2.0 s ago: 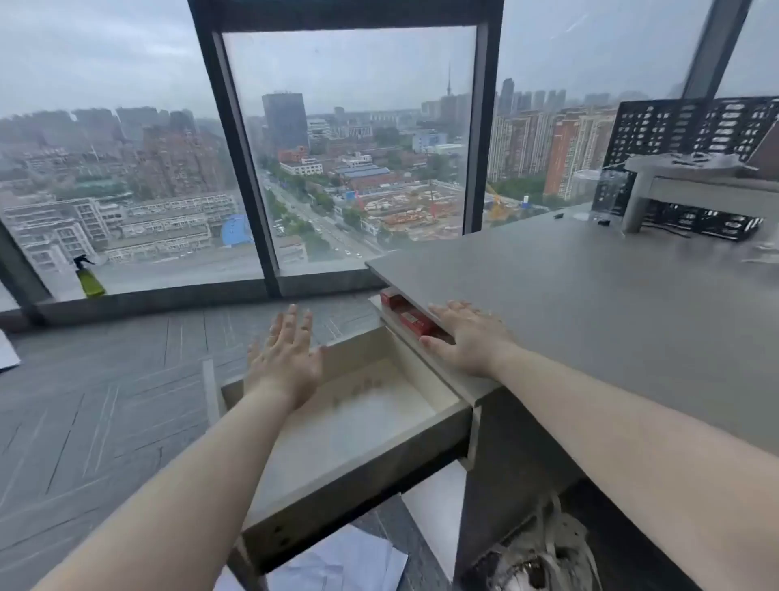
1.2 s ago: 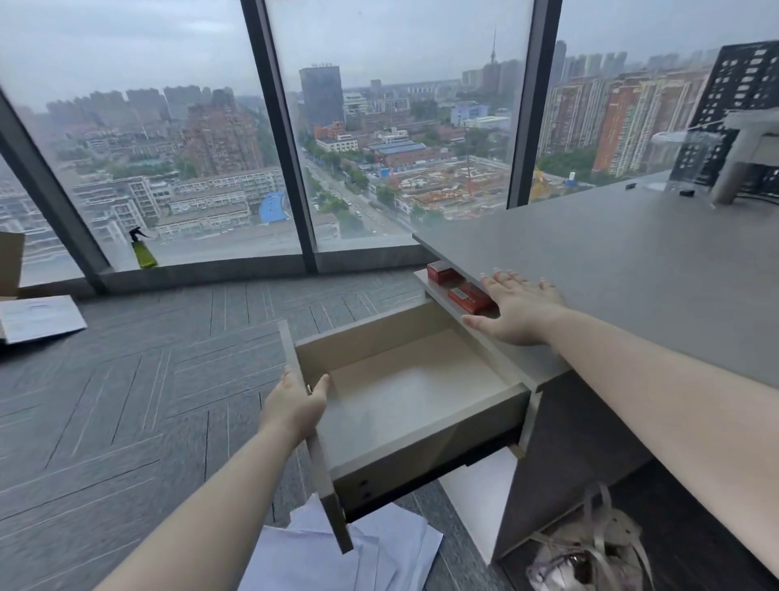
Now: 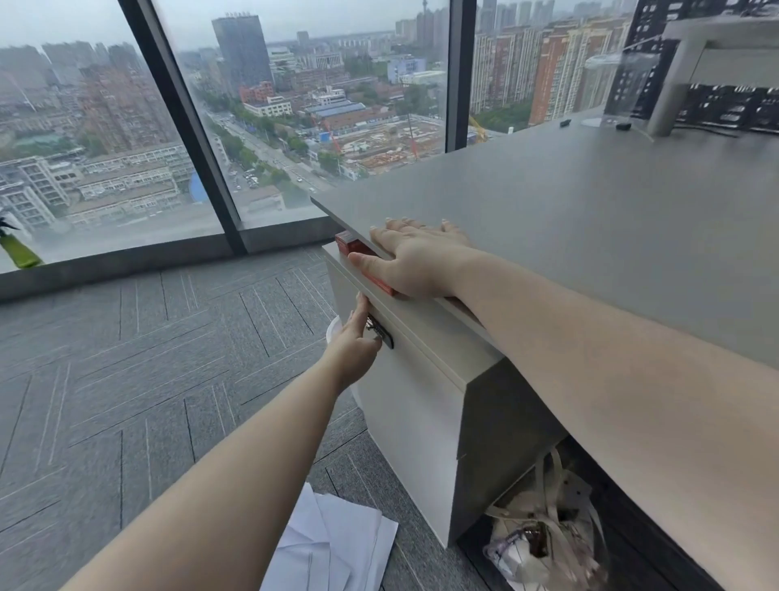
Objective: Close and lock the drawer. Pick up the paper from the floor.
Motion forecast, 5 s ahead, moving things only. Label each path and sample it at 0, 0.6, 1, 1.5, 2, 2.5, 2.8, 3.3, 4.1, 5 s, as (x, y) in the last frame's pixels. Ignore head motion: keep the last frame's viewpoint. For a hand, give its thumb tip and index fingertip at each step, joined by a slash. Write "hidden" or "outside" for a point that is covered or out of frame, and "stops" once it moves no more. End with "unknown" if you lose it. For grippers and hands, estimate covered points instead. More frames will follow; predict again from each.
stack of white paper sheets: (324, 545) (324, 545) (324, 545) (324, 545) (324, 545) (324, 545) (324, 545) (324, 545) (285, 584) (298, 584)
left hand: (378, 343)/(364, 291) (365, 328)/(365, 310) (356, 341)/(357, 346) (363, 319)/(360, 333) (363, 319)/(356, 332) (282, 402)/(270, 392) (250, 488)/(241, 483) (261, 589)/(244, 584) outside outside/(237, 590)
right hand: (350, 255)/(373, 227) (350, 252)/(373, 227) (348, 248)/(369, 231) (349, 254)/(369, 234) (350, 257)/(370, 234) (269, 347)/(271, 303) (273, 464)/(281, 437) (329, 550)/(345, 525) (369, 554)/(391, 550) (339, 541)/(353, 496)

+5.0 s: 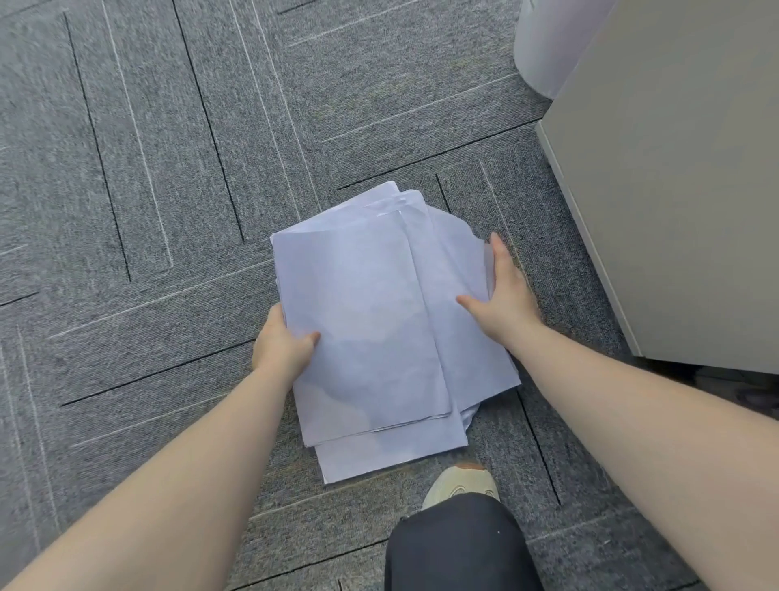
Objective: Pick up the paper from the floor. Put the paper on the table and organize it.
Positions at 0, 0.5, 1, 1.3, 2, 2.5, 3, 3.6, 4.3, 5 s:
stack of white paper sheets: (383, 329) (389, 330) (394, 329) (409, 330) (367, 119) hidden hidden hidden hidden hidden
left hand: (315, 330)/(291, 309) (369, 330)/(305, 280) (355, 307)/(286, 296) (381, 313)/(330, 296) (316, 135)/(277, 123) unknown
right hand: (460, 295)/(496, 234) (422, 319)/(467, 250) (443, 300)/(491, 263) (441, 320)/(456, 299) (455, 126)/(446, 103) unknown

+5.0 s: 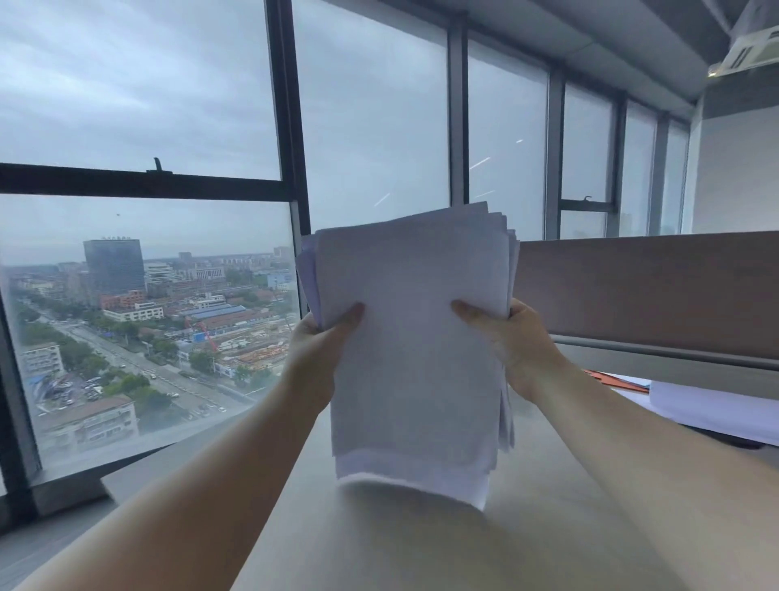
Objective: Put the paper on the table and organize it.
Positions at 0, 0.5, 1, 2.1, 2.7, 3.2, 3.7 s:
stack of white paper sheets: (411, 351) (421, 363) (427, 362) (427, 360) (432, 382) (436, 445) (434, 456)
left hand: (364, 310)/(364, 309) (374, 322)/(363, 321) (352, 305)/(359, 325) (383, 364)/(357, 320) (371, 378)/(386, 381) (389, 406)/(388, 408) (399, 415)/(390, 411)
right hand: (451, 309)/(454, 306) (461, 320)/(476, 310) (463, 316)/(493, 297) (458, 359)/(481, 325) (460, 375)/(467, 367) (490, 440)/(500, 440) (485, 442)/(491, 443)

